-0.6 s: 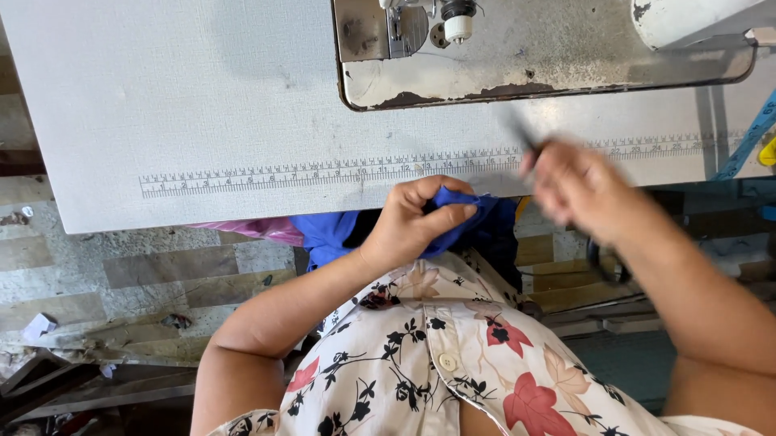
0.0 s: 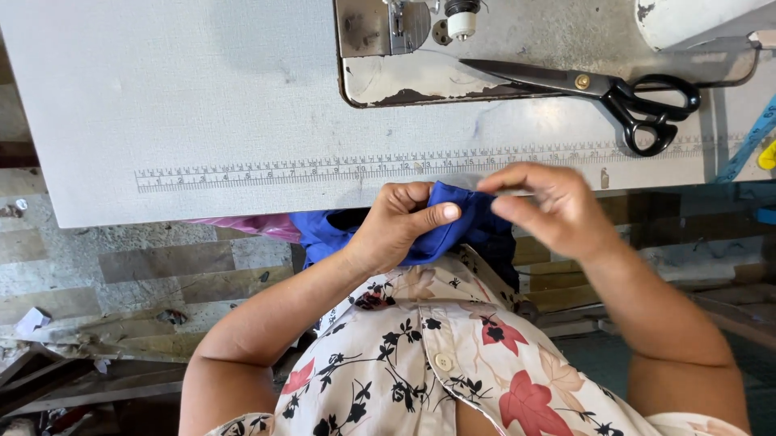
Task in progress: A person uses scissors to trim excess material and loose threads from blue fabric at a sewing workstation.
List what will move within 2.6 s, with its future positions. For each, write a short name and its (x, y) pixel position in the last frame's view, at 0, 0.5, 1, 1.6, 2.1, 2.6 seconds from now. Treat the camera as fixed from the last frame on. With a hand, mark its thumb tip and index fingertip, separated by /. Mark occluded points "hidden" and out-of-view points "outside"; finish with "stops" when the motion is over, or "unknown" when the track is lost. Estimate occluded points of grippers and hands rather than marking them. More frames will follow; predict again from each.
left hand: (465, 213)/(461, 211) (454, 218)/(453, 213) (463, 221)/(461, 213) (469, 230)/(464, 230) (472, 226)/(465, 226) (468, 224)/(468, 213)
right hand: (497, 203)/(480, 192) (476, 207)/(480, 208) (477, 208)/(474, 200) (480, 208)/(483, 210) (488, 211)/(489, 219) (481, 212)/(482, 218)

